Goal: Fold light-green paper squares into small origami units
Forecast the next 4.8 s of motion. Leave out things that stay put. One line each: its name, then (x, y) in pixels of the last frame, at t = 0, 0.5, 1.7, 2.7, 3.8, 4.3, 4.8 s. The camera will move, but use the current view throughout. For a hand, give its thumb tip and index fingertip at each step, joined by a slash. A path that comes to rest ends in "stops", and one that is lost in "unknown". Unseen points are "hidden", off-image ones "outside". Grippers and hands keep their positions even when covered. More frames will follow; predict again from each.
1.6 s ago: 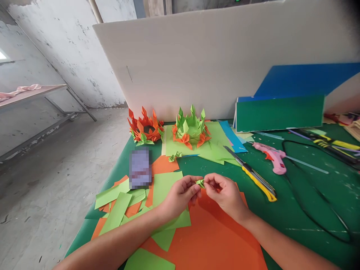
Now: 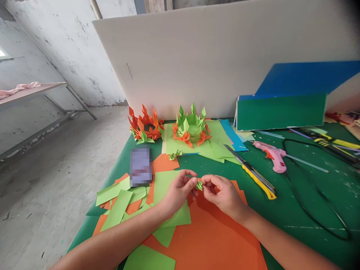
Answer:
small light-green origami flower: (199, 185) (202, 181) (198, 187) (177, 164) (153, 148) stops
creased light-green paper square: (220, 152) (220, 152) (220, 152) (220, 152) (210, 153) (190, 171) (208, 173)
light-green folded paper triangle: (232, 160) (232, 160) (232, 160) hidden (213, 156) (192, 175) (195, 203)
left hand: (200, 177)/(197, 180) (205, 182)/(204, 181) (201, 191)/(203, 198) (184, 168)/(181, 160) (189, 176)/(191, 173) (194, 173)/(195, 163) (197, 177)/(198, 168)
right hand: (205, 186)/(204, 188) (208, 182)/(207, 187) (204, 186)/(204, 191) (221, 164)/(216, 162) (224, 162)/(214, 151) (205, 183)/(201, 184) (217, 168)/(218, 166)

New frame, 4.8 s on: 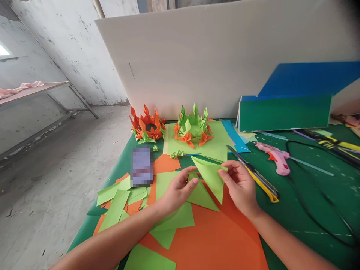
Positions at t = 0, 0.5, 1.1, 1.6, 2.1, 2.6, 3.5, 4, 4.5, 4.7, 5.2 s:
creased light-green paper square: (211, 175) (207, 188) (205, 185) (208, 191) (199, 185) (198, 193) (201, 192) (201, 192) (201, 192) (202, 191) (201, 180)
left hand: (200, 179)/(200, 169) (193, 173)/(200, 188) (198, 176)/(202, 177) (203, 185)/(202, 178) (194, 173)/(191, 170) (197, 176)/(194, 174) (203, 185)/(195, 196) (202, 185)/(193, 198) (202, 185)/(193, 199) (202, 184)/(193, 198) (193, 173)/(191, 184)
right hand: (220, 170)/(221, 168) (220, 177)/(215, 178) (214, 184)/(211, 176) (221, 173)/(215, 167) (219, 175)/(208, 171) (212, 192)/(196, 193) (201, 191)/(211, 195) (202, 191)/(214, 197) (202, 191)/(214, 196) (201, 191)/(214, 197) (209, 186)/(209, 167)

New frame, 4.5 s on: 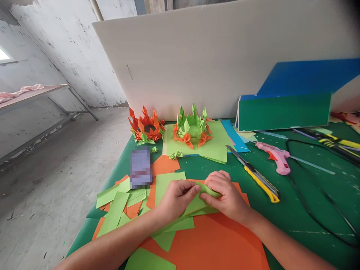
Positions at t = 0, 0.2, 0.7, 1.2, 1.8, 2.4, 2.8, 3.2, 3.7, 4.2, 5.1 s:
creased light-green paper square: (200, 194) (200, 193) (199, 182) (204, 188) (204, 186) (202, 187) (196, 181) (198, 186) (198, 179) (202, 171) (203, 170)
left hand: (200, 186)/(192, 200) (201, 186)/(192, 200) (191, 174)/(190, 186) (195, 179)/(196, 189) (191, 177)/(188, 190) (186, 178)/(193, 180) (180, 170)/(180, 181) (188, 176)/(187, 184) (202, 189)/(196, 180) (195, 180)/(189, 173) (193, 180)/(191, 173)
right hand: (201, 192)/(213, 197) (200, 192)/(214, 198) (207, 188)/(208, 168) (198, 192)/(200, 193) (197, 192)/(195, 188) (203, 190)/(205, 203) (225, 177)/(213, 190) (202, 187)/(208, 200) (206, 181)/(215, 195) (213, 175)/(219, 190) (214, 174)/(212, 183)

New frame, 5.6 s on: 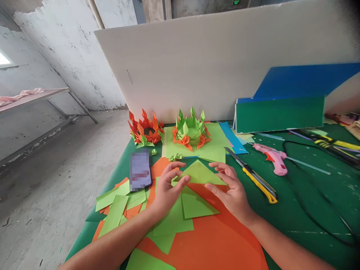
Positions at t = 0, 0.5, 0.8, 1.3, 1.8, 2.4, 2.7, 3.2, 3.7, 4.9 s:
creased light-green paper square: (199, 175) (202, 181) (201, 183) (202, 188) (202, 189) (200, 188) (200, 188) (199, 190) (200, 195) (203, 199)
left hand: (188, 177)/(187, 180) (191, 181)/(191, 176) (196, 185)/(194, 177) (197, 188)/(198, 188) (199, 193)/(198, 183) (196, 189)/(198, 189) (197, 190)/(198, 191) (197, 188)/(197, 190) (197, 190)/(198, 192) (199, 189)/(199, 193)
right hand: (208, 183)/(209, 179) (212, 179)/(212, 171) (208, 185)/(206, 179) (204, 188)/(201, 184) (207, 185)/(203, 182) (204, 189)/(201, 186) (203, 189)/(201, 188) (205, 187)/(201, 188) (204, 189)/(203, 192) (204, 190)/(205, 194)

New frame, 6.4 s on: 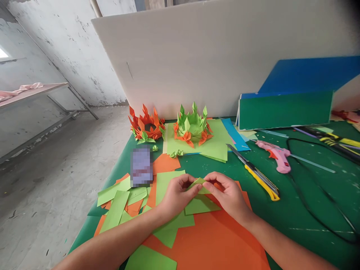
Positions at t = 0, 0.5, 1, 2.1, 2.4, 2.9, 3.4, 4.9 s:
left hand: (204, 185)/(197, 189) (203, 184)/(198, 185) (198, 178)/(194, 188) (201, 182)/(200, 176) (203, 186)/(200, 176) (199, 180)/(199, 175) (203, 184)/(203, 182) (205, 186)/(204, 182)
right hand: (204, 182)/(204, 185) (206, 180)/(207, 186) (203, 185)/(208, 192) (207, 180)/(204, 174) (206, 183)/(203, 178) (209, 180)/(201, 172) (210, 180)/(209, 181) (206, 183)/(205, 186)

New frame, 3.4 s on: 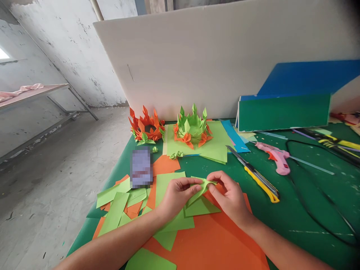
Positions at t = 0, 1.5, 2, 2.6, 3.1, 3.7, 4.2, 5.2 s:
creased light-green paper square: (201, 187) (200, 191) (198, 189) (196, 189) (194, 190) (193, 188) (198, 185) (203, 197)
left hand: (203, 186)/(203, 183) (205, 187)/(204, 184) (204, 188)/(201, 182) (205, 188)/(201, 181) (202, 186)/(200, 180) (202, 187)/(198, 177) (203, 188)/(195, 174) (205, 190)/(197, 188)
right hand: (210, 182)/(209, 183) (206, 185)/(205, 188) (205, 187)/(199, 184) (206, 187)/(198, 182) (206, 188)/(195, 182) (207, 189)/(192, 180) (208, 184)/(201, 176) (209, 178)/(203, 177)

